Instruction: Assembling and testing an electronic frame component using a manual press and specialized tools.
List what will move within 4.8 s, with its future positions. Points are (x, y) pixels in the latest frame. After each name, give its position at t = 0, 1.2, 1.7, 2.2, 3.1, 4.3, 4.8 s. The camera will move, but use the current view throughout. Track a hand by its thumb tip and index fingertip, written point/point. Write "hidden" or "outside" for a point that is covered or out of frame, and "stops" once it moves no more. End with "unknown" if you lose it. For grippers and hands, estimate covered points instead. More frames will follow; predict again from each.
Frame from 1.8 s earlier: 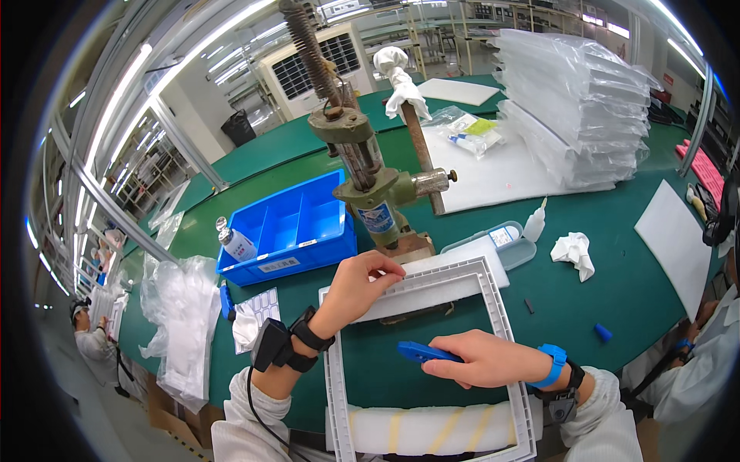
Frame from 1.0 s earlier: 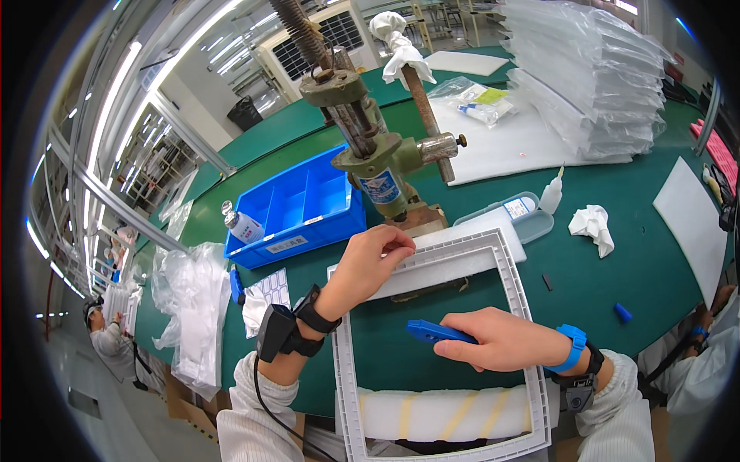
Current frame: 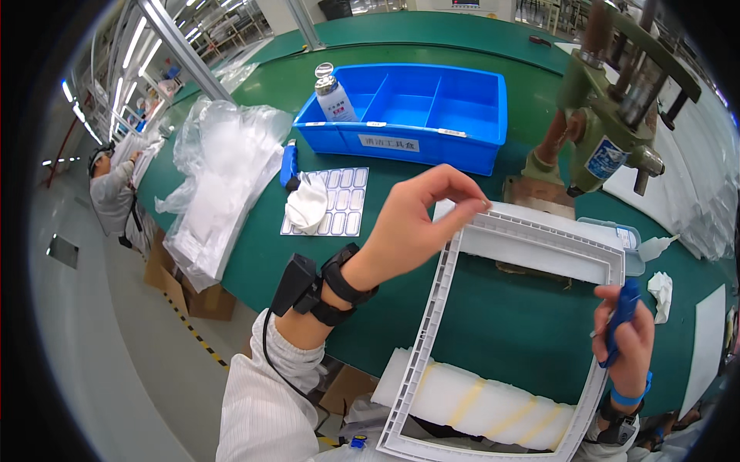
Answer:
blue utility knife: (621, 320) (661, 342) (635, 321) (637, 316) (644, 324) stops
small dark metal block: (612, 316) (612, 316) (612, 316) (586, 279) (531, 216) (527, 217) (523, 204)
cloth-wrapped press lever: (646, 90) (646, 90) (646, 90) (646, 90) (646, 90) (621, 90) (698, 164)
left hand: (469, 208)/(472, 200) (447, 206)/(457, 199) (447, 214)/(456, 204) (447, 219)/(454, 196) (539, 230)/(543, 215) (541, 234)/(535, 221) (534, 223)/(527, 209)
right hand: (622, 322)/(599, 287) (662, 339)/(660, 325) (631, 327)/(642, 314) (611, 316)/(615, 310) (668, 167)/(663, 147) (631, 17)/(617, 23) unknown

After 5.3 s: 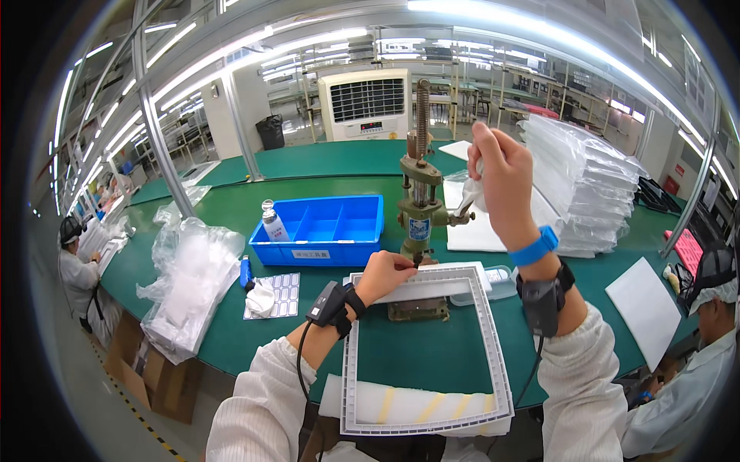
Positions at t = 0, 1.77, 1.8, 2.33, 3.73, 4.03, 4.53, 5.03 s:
white rectangular plastic frame: (423, 350) (424, 352) (425, 353) (401, 361) (423, 335) (415, 326) (434, 323) (434, 326)
cloth-wrapped press lever: (472, 191) (467, 170) (469, 169) (461, 164) (458, 171) stops
foam roll with yellow tape: (416, 407) (416, 407) (416, 407) (416, 407) (412, 445) (427, 419) (509, 431) (427, 363)
left hand: (415, 271)/(410, 265) (412, 276)/(410, 265) (411, 277)/(409, 266) (351, 288)/(354, 274) (339, 291)/(342, 285) (334, 285)/(336, 278) (355, 291)/(352, 283) (357, 296)/(351, 288)
right hand: (480, 126)/(477, 163) (465, 102)/(463, 132) (464, 98)/(461, 127) (453, 89)/(449, 109) outside/(425, 433) (416, 460)/(414, 440) (557, 430)/(562, 407) (500, 394)/(493, 390)

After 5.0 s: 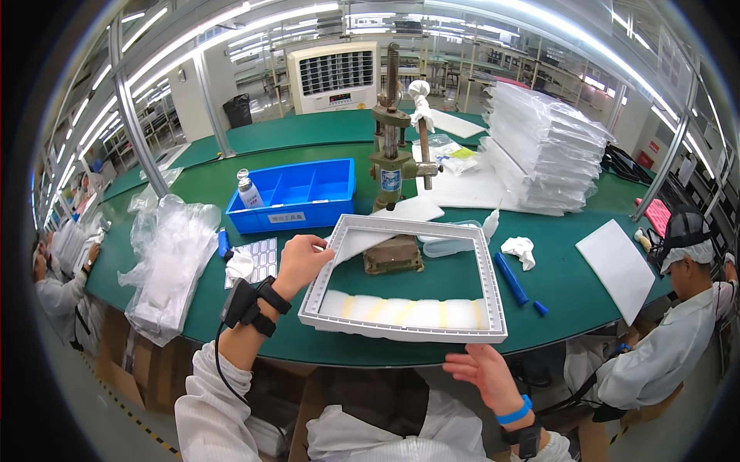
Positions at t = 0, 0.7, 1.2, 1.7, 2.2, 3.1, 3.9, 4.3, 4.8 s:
white rectangular plastic frame: (407, 280) (403, 282) (402, 282) (397, 281) (390, 285) (391, 282) (394, 288) (396, 289) (400, 289)
small dark metal block: hidden (323, 259) (319, 274) (315, 270) (304, 272) (306, 269) hidden hidden (366, 218)
flat white foam strip: (382, 228) (382, 228) (382, 228) (380, 238) (375, 241) (391, 236) (396, 231) stops
left hand: (330, 253)/(324, 246) (329, 264)/(323, 256) (327, 272)/(321, 262) (323, 269)/(320, 259) (313, 271)/(310, 262) (315, 269)/(311, 261) (315, 280)/(306, 285) (314, 280)/(307, 285) (364, 224)/(360, 223)
right hand: (478, 342)/(470, 341) (473, 360)/(478, 314) (458, 204)/(458, 197) (431, 209)/(429, 209) (426, 222)/(423, 225) (450, 225)/(448, 225) (462, 260)/(470, 233) (465, 262)/(473, 235) (478, 235)/(480, 219)

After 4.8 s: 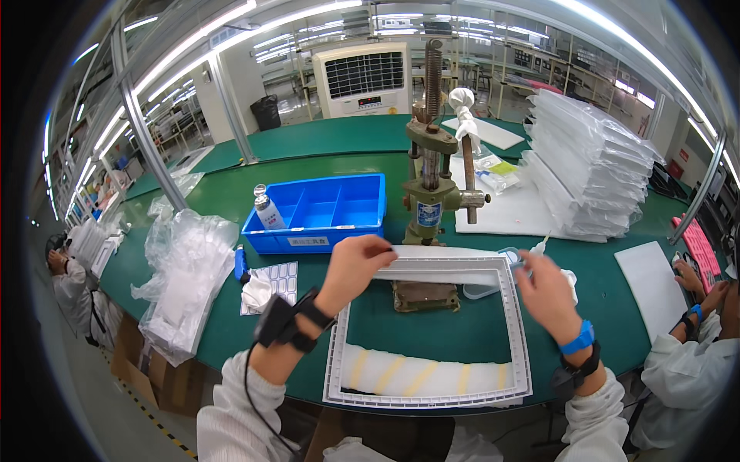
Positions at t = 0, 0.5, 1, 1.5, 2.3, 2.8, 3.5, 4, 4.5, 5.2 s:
small dark metal block: (392, 249) (421, 250) stops
cloth-wrapped press lever: (467, 144) (461, 146) (463, 142) (479, 152) (486, 168) (487, 178) (486, 173) (487, 182) (496, 216) (488, 189)
left hand: (389, 256)/(385, 254) (421, 255)/(416, 249) (422, 258)/(417, 253) (420, 257)/(414, 252) stops
right hand: (518, 272)/(521, 252) (460, 102)/(467, 96) (445, 82)/(448, 87) (483, 93)/(480, 91) (491, 125)/(495, 120) (497, 143)/(500, 136) (495, 135)/(498, 128) (495, 147)/(499, 138) (496, 232)/(507, 223) (498, 164)/(502, 158)

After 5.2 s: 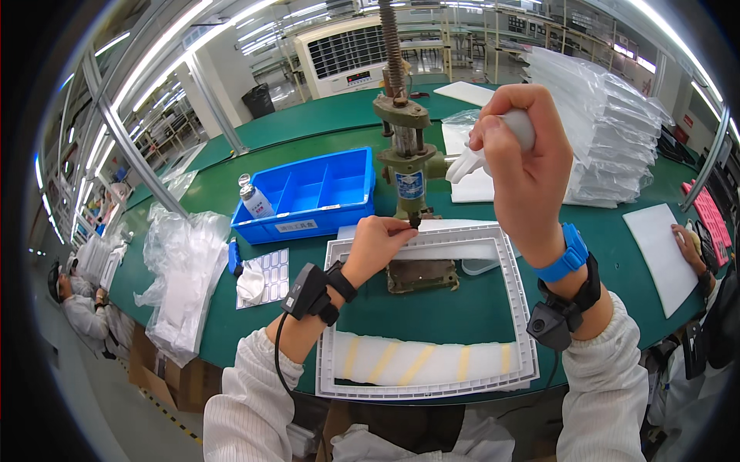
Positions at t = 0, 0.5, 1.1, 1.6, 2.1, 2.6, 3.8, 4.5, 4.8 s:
small dark metal block: (414, 229) (422, 227) (419, 229) (420, 230) (418, 231) (420, 231) (415, 229) (318, 279) (281, 298)
cloth-wrapped press lever: (476, 154) (484, 190) (483, 219) (485, 208) (483, 212) (480, 222) (489, 199) (458, 105) (458, 105)
left hand: (414, 233)/(407, 227) (421, 233)/(414, 224) (419, 234)/(414, 226) (420, 234)/(412, 227) (418, 234)/(411, 228) (418, 235)/(413, 228) (415, 233)/(407, 226) (320, 231)/(324, 229) (279, 299)/(285, 296)
right hand: (485, 123)/(490, 114) (511, 224)/(513, 212) (493, 289)/(490, 282) (504, 286)/(497, 282) (501, 290)/(496, 287) (486, 304)/(484, 304) (493, 252)/(492, 250) (513, 195)/(521, 178) (518, 313)/(531, 307)

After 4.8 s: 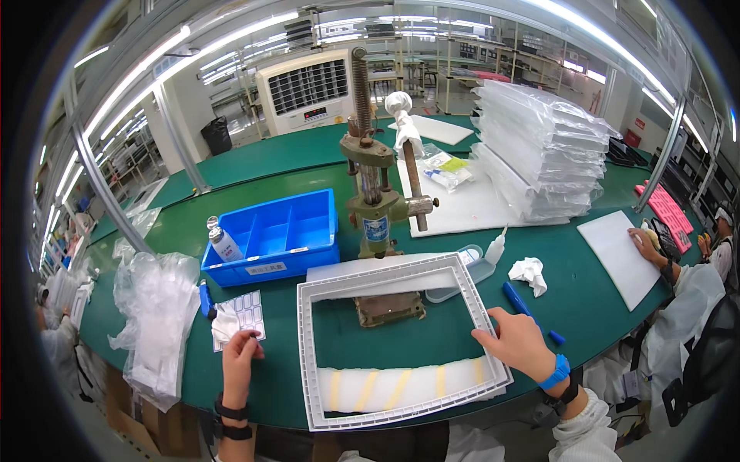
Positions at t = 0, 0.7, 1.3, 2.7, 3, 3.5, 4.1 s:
white rectangular plastic frame: (399, 343) (461, 403) (420, 406) (406, 356) stops
small dark metal block: (254, 336) (263, 344) (287, 352) hidden hidden (385, 261) (387, 262)
left hand: (253, 338)/(259, 334) (262, 349)/(264, 347) (276, 347)/(282, 348) (307, 386)/(309, 384) (289, 362)/(295, 360) (384, 265)/(379, 258) (389, 268)/(384, 261)
right hand: (480, 331)/(492, 325) (549, 366)/(550, 362) (504, 359)/(505, 354) (403, 276)/(404, 268) (408, 277)/(409, 269) (404, 278)/(404, 268) (403, 278)/(402, 268)

